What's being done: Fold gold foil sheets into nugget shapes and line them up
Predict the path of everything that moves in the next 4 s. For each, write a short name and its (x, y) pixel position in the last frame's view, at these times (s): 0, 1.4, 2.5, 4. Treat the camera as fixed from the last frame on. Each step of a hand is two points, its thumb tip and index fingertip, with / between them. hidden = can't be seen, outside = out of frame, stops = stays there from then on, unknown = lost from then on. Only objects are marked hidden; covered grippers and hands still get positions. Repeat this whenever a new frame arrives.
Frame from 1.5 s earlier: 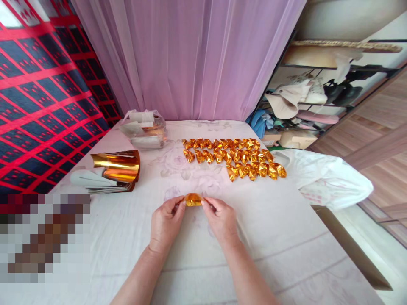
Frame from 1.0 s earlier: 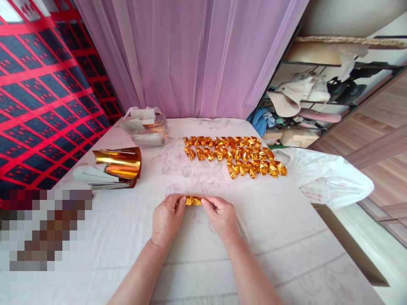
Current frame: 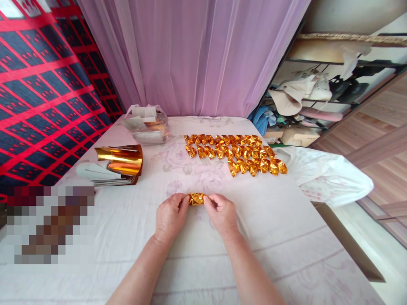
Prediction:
gold foil nugget: (196, 199) (198, 199) (196, 198) (205, 189)
left hand: (185, 197)/(187, 201) (187, 198)/(189, 205) (186, 196)/(188, 202) (180, 191)/(182, 188)
right hand: (207, 197)/(205, 205) (208, 198)/(207, 206) (208, 198)/(205, 205) (214, 197)/(213, 199)

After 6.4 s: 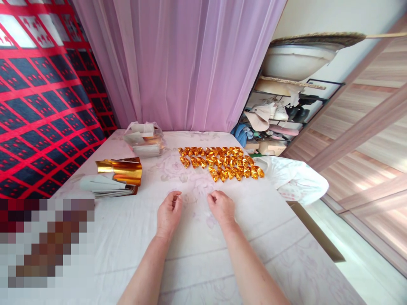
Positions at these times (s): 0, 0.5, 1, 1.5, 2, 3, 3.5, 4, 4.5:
gold foil sheet: hidden hidden hidden hidden hidden (178, 188) (186, 208) (188, 216) (196, 203)
left hand: (180, 197)/(181, 195) (176, 196)/(180, 194) (149, 179)/(145, 171) unknown
right hand: (210, 195)/(211, 200) (209, 203)/(210, 209) (208, 202)/(209, 207) (208, 202)/(208, 207) (208, 202)/(208, 207) (209, 202)/(207, 205) (207, 203)/(203, 203) (209, 203)/(204, 201) (211, 202)/(206, 196)

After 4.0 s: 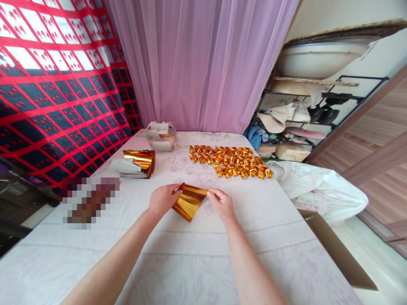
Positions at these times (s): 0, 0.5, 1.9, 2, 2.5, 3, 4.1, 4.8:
gold foil sheet: (189, 202) (197, 191) (188, 210) stops
left hand: (179, 191)/(179, 187) (180, 190)/(185, 183) (180, 216)/(190, 208) (179, 214)/(188, 202) (188, 228)/(192, 213) (196, 238)/(196, 214) (196, 234)/(195, 211) (191, 231)/(195, 213)
right hand: (209, 193)/(206, 192) (210, 192)/(207, 187) (203, 211)/(199, 213) (202, 208)/(199, 210) (200, 205)/(198, 207) (201, 205)/(199, 199) (199, 207)/(196, 203) (200, 203)/(199, 196)

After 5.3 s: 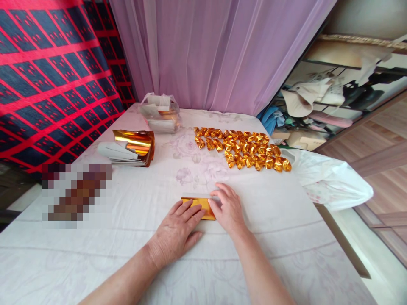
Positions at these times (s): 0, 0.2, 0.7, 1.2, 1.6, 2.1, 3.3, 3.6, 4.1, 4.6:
left hand: (198, 233)/(204, 213) (199, 233)/(205, 211) (199, 233)/(205, 210) (200, 233)/(204, 209) (201, 233)/(204, 208) (202, 233)/(205, 207) (201, 233)/(204, 209) (201, 232)/(204, 209) (184, 202)/(183, 197) (182, 201)/(180, 205)

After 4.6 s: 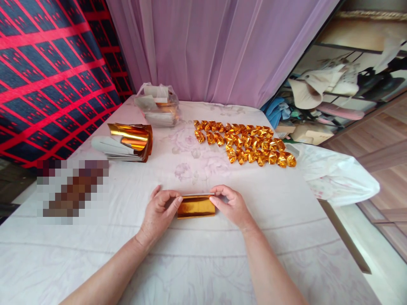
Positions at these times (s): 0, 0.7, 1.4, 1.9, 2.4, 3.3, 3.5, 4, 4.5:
gold foil sheet: (196, 206) (197, 206) (197, 207) (197, 206) (198, 208) (198, 208) (198, 206) (199, 198) (199, 198)
left hand: (180, 198)/(179, 201) (181, 199)/(179, 202) (181, 199)/(178, 202) (181, 199)/(178, 202) (181, 199)/(180, 202) (181, 198)/(180, 202) (180, 196)/(180, 199) (185, 186)/(185, 189) (185, 187)/(186, 188)

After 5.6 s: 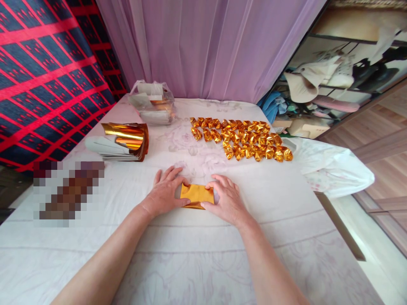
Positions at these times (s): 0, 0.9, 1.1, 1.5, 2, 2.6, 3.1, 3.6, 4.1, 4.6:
right hand: (204, 202)/(206, 189) (210, 209)/(206, 190) (213, 208)/(206, 191) (210, 207)/(206, 191) (198, 204)/(205, 190) (203, 208)/(205, 191) (213, 207)/(206, 192) (220, 207)/(214, 198) (206, 221)/(205, 204) (215, 217)/(216, 205)

